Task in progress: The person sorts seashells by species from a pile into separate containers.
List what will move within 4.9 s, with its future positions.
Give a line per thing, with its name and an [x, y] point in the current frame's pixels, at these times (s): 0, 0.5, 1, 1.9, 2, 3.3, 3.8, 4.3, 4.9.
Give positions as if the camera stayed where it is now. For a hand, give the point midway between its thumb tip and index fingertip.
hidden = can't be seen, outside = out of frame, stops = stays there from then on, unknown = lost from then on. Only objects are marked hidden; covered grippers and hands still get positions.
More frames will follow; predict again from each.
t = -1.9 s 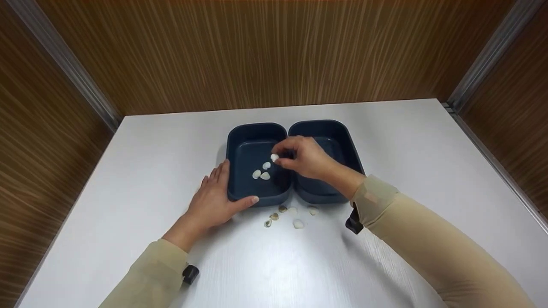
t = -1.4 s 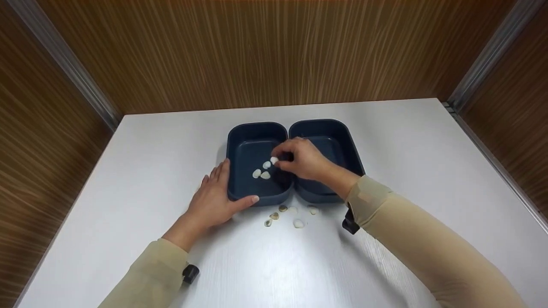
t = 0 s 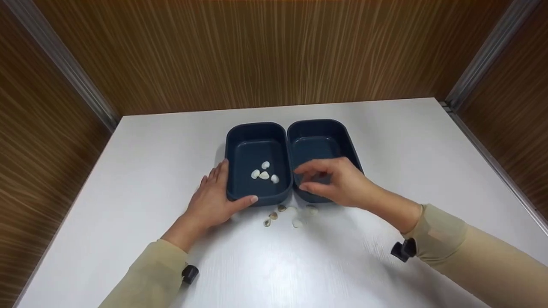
white oval seashell: [313, 210] [313, 210] [313, 210] [313, 210] [313, 210] [316, 220] [317, 224] [317, 225] [318, 231]
right hand: [303, 180] [318, 204] [323, 217] [320, 219] [320, 219] [322, 221] [322, 224] [323, 225] [325, 230]

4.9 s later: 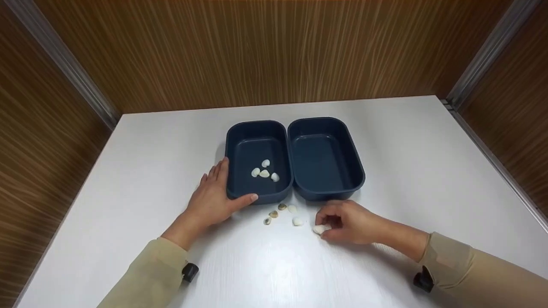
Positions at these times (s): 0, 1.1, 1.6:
white oval seashell: [319, 229] [294, 181] [280, 157]
right hand: [326, 229] [303, 179] [289, 155]

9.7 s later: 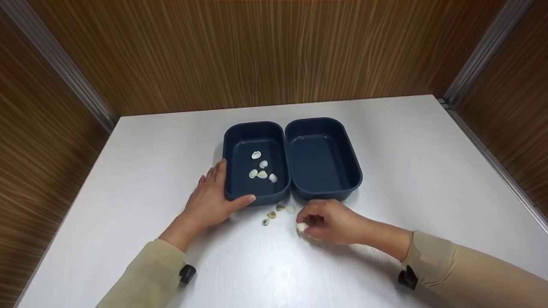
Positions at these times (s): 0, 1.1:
white rounded seashell: [301, 227] [276, 155]
right hand: [307, 225] [282, 154]

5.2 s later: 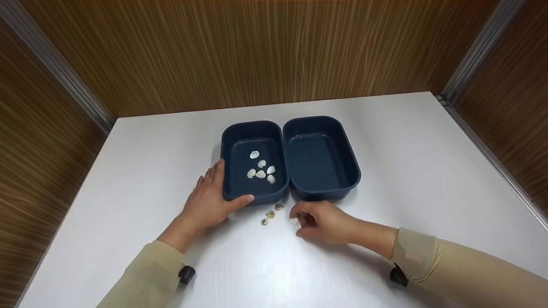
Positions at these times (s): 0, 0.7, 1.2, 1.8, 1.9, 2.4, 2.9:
cream-white seashell: [294, 221] [296, 227] [297, 230] [298, 234] [298, 233] [299, 233] [290, 215]

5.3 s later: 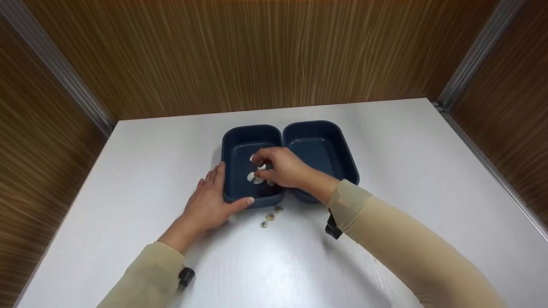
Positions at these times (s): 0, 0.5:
right hand: [259, 166] [288, 150]

